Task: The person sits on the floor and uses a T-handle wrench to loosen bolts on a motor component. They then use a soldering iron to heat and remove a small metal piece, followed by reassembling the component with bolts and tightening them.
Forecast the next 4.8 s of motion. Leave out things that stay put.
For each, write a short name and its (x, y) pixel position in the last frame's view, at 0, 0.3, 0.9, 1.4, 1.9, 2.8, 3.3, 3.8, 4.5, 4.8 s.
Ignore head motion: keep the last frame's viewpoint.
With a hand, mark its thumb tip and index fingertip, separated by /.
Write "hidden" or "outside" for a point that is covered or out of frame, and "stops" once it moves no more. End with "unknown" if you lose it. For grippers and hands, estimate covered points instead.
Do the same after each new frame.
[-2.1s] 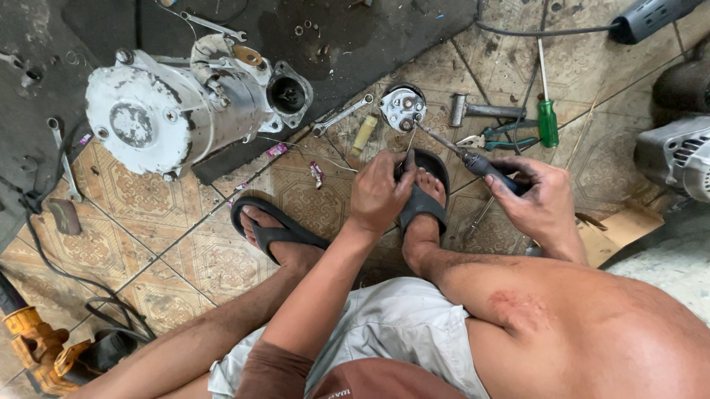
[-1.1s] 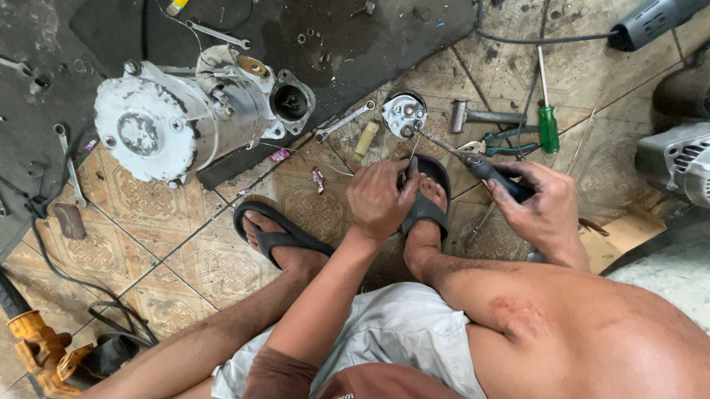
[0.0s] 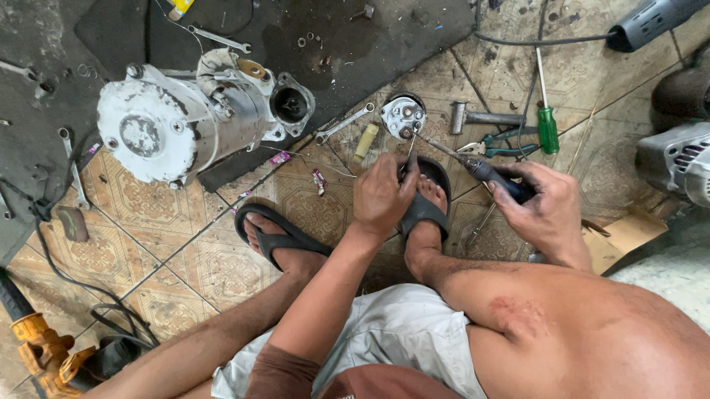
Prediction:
soldering iron with dark blue handle: (479, 168) (480, 168) (481, 166) (482, 167) (482, 166) (481, 165) (481, 164) (506, 157) (500, 161) (501, 161)
right hand: (494, 186)/(505, 168) (495, 184)/(505, 165) (494, 184)/(503, 164) (495, 182)/(505, 164) (495, 181)/(501, 162) (495, 181)/(504, 162) (495, 181)/(503, 161) (523, 173)/(532, 160) (515, 176)/(525, 158) (515, 177)/(524, 158)

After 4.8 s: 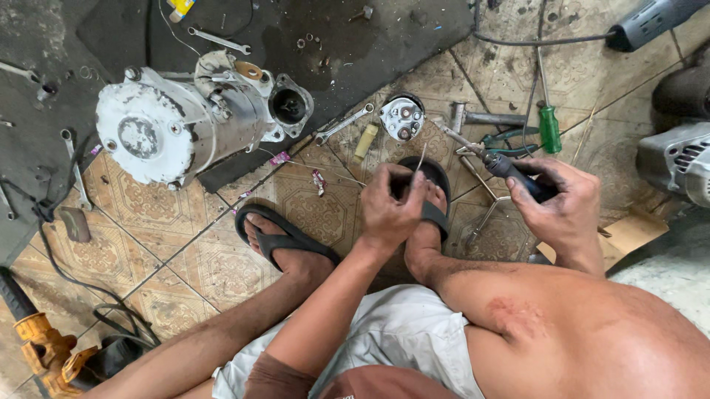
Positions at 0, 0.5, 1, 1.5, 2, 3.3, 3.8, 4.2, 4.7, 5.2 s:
soldering iron with dark blue handle: (498, 165) (485, 169) stops
thin silver solder wire: (345, 177) (340, 169) (334, 165) stops
left hand: (419, 177)/(407, 174) (411, 171)/(400, 169) (413, 172)/(403, 169) (412, 170)/(405, 166) (410, 167)/(404, 165) (411, 170)/(402, 168) (411, 168)/(402, 167) (413, 167)/(404, 164) (411, 165)/(403, 163) (413, 162)/(404, 159)
right hand: (512, 181)/(520, 162) (498, 185)/(509, 167) (496, 184)/(506, 166) (492, 183)/(499, 162) (492, 183)/(502, 163) (498, 183)/(509, 164) stops

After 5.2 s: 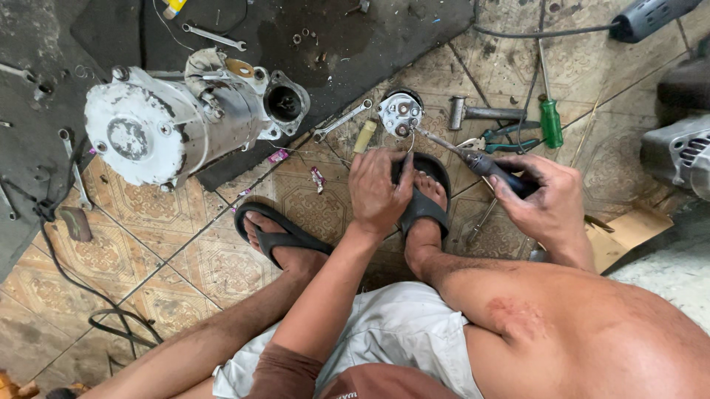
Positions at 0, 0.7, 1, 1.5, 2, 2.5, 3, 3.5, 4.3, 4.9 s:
soldering iron with dark blue handle: (481, 164) (552, 107) (614, 15) outside outside stops
thin silver solder wire: (333, 161) (280, 170) (211, 188) (94, 133) (119, 107) stops
white cylindrical starter solenoid: (399, 113) (399, 113) (399, 113) (399, 113) (399, 113) (399, 113) (399, 113) (421, 107) (473, 14) (337, 102)
large white starter motor: (181, 124) (181, 124) (181, 124) (181, 124) (181, 124) (181, 124) (181, 124) (181, 124) (181, 124) (228, 180)
left hand: (409, 160)/(400, 157) (382, 190)/(372, 183) (315, 220)/(308, 207) (114, 272)/(118, 269) (118, 297)/(115, 279) (135, 279)/(145, 255) outside outside (104, 323)/(79, 284) (230, 173)/(219, 140)
right hand: (495, 180)/(503, 159) (570, 132)/(578, 123) (618, 34)/(634, 22) (586, 21)/outside (574, 80)/(644, 25) (585, 159)/(644, 110) (397, 165)/(419, 121) (361, 146)/(382, 118) (353, 221)/(374, 152) (272, 216)/(263, 177)

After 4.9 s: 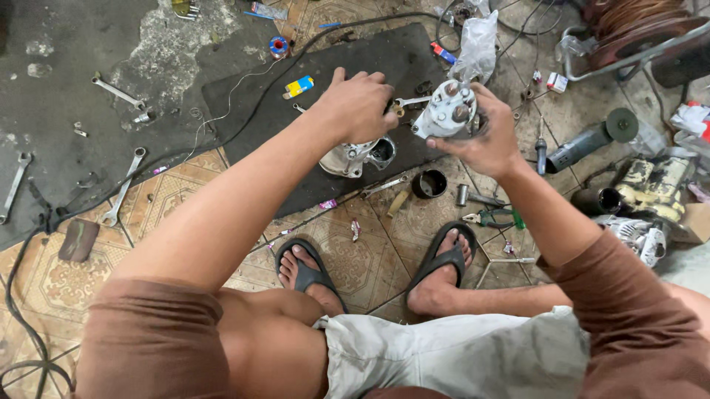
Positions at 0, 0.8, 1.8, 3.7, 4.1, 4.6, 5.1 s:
white cylindrical starter solenoid: (447, 111) (428, 133) (415, 151) (415, 155) stops
large white starter motor: (351, 150) (370, 146) (375, 154) hidden (379, 157) stops
left hand: (391, 121)/(379, 106) (399, 115)/(394, 109) (409, 112)/(409, 101) unknown
right hand: (428, 143)/(439, 109) (413, 149)/(424, 118) (399, 172)/(395, 130) (387, 166)/(402, 134) (386, 171)/(397, 136) (397, 175)/(403, 144) (400, 176)/(407, 139)

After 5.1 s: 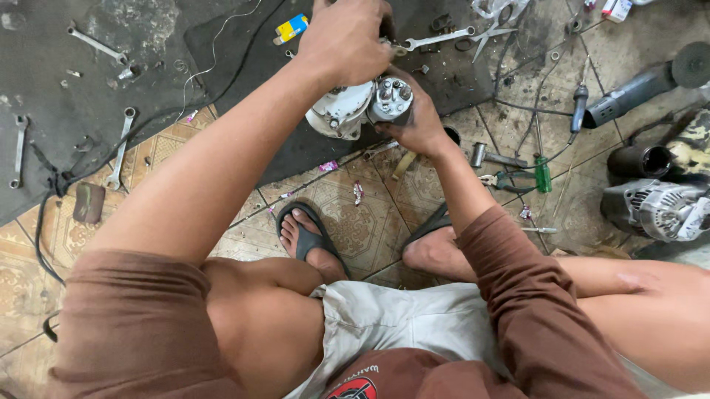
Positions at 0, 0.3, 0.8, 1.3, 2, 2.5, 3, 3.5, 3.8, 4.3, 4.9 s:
large white starter motor: (342, 102) (341, 103) (343, 94) (343, 93) (354, 78) (347, 69) stops
small metal bolt: hidden hidden hidden hidden outside outside outside (456, 11) (448, 51) (393, 101) hidden
left hand: (382, 49)/(382, 35) (384, 36)/(380, 15) (360, 61)/(357, 48) (358, 59)/(356, 47) (380, 8)/(371, 9) (344, 27)/(327, 15) (332, 65)/(320, 43) (400, 47)/(387, 18) (426, 6)/outside (403, 18)/(394, 8) (405, 83)/(412, 36)
right hand: (371, 127)/(379, 73) (369, 127)/(374, 82) (368, 128)/(377, 77) (386, 130)/(391, 72) outside (371, 20)/(371, 7) (375, 26)/(374, 15) (436, 52)/(436, 34) (442, 83)/(448, 70) (403, 114)/(409, 92) (399, 105)/(405, 86)

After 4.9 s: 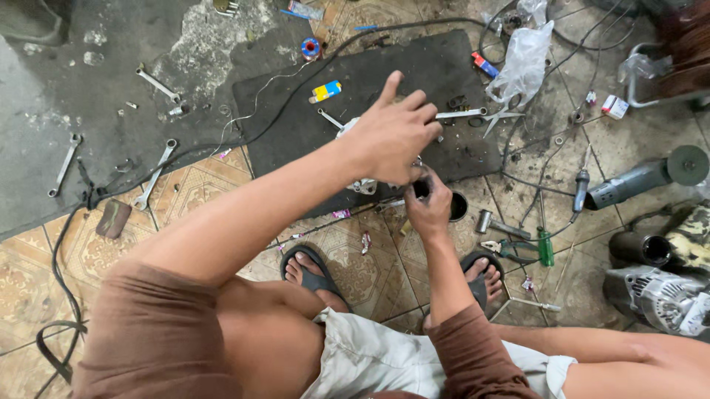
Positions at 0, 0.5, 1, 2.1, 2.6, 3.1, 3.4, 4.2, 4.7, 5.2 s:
left hand: (414, 172)/(424, 134) (401, 173)/(413, 147) (406, 167)/(411, 149) (408, 168)/(414, 146) (411, 168)/(417, 146) (404, 174)/(414, 147) (403, 177)/(414, 149) (404, 174)/(417, 151) stops
right hand: (408, 184)/(415, 167) (408, 184)/(418, 167) (411, 186)/(420, 171) (403, 197)/(404, 189) (396, 195)/(405, 183) (397, 195)/(406, 193) (396, 198)/(406, 189) (395, 192)/(409, 193) stops

